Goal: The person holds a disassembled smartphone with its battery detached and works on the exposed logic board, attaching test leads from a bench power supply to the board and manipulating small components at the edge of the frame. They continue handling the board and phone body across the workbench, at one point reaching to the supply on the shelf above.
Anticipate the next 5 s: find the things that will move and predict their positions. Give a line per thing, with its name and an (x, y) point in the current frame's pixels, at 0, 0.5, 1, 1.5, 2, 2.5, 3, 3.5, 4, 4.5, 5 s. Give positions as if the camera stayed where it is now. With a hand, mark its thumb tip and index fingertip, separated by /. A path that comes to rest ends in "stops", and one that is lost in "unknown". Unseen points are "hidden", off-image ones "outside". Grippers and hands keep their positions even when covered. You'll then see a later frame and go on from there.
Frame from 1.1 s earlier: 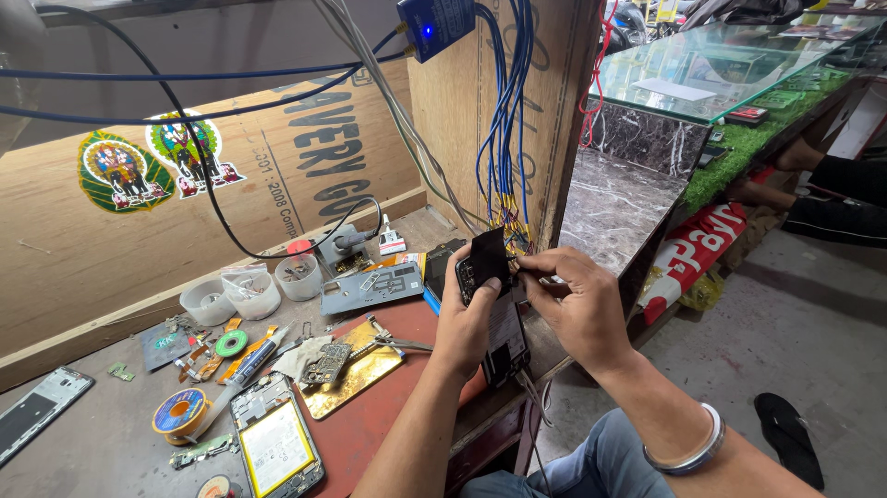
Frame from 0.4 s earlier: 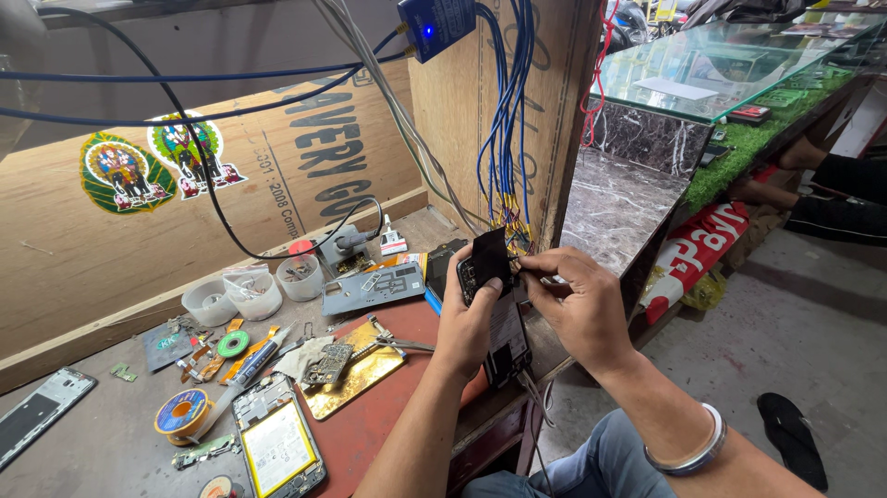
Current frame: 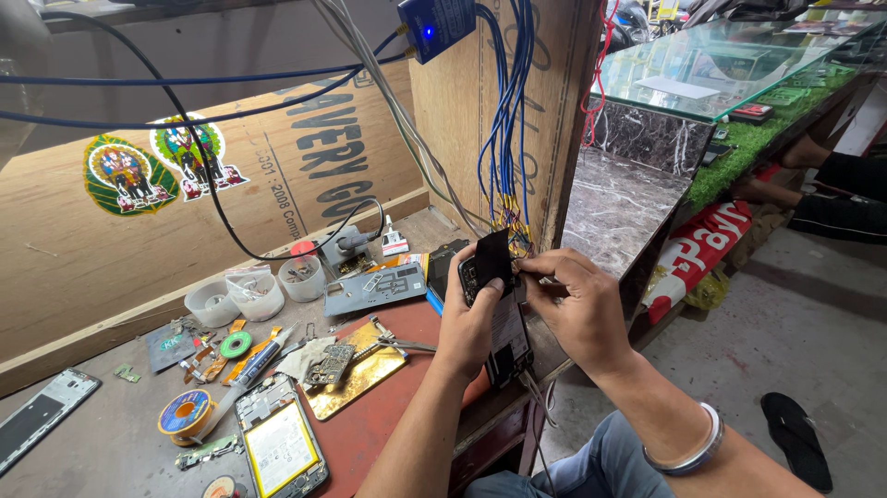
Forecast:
disassembled black smartphone: (498, 307) (499, 308) (497, 307) (498, 307) (486, 318) (489, 324) (480, 334) (496, 336) (420, 399) (389, 397) (396, 404)
left hand: (498, 284)/(483, 248) (498, 285)/(484, 248) (498, 283)/(484, 248) (498, 284)/(483, 249) (481, 300)/(474, 252) (482, 303)/(475, 261) (468, 310)/(456, 268) (481, 309)/(462, 273) (398, 367)/(400, 342) (366, 366)/(372, 342) (371, 375)/(360, 339)
right hand: (525, 281)/(523, 261) (527, 282)/(524, 261) (526, 281)/(524, 259) (527, 279)/(526, 259) (533, 285)/(531, 273) (518, 281)/(516, 262) (491, 288)/(494, 277) (513, 277)/(511, 274) (505, 280)/(504, 261) (540, 285)/(549, 263) (418, 365)/(410, 359)

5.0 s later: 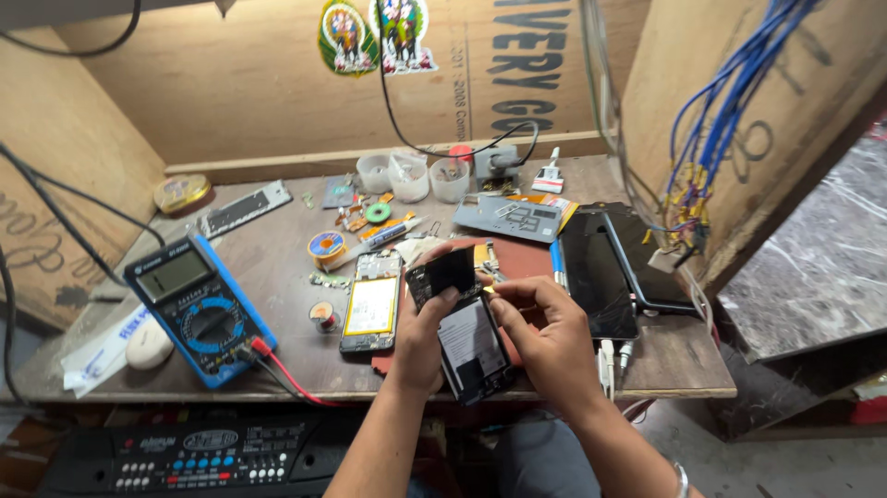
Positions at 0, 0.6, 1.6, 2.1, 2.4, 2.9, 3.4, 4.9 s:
left hand: (451, 292)/(459, 257) (453, 287)/(470, 270) (453, 288)/(452, 247) (455, 290)/(449, 246) (457, 291)/(445, 244) (455, 288)/(443, 243) (460, 294)/(447, 247) (446, 296)/(431, 245)
right hand: (498, 306)/(497, 297) (484, 311)/(483, 291) (478, 314)/(475, 292) (470, 319)/(474, 289) (471, 320)/(476, 289) (468, 321)/(473, 289) (470, 311)/(476, 294) (539, 497)/(526, 461)

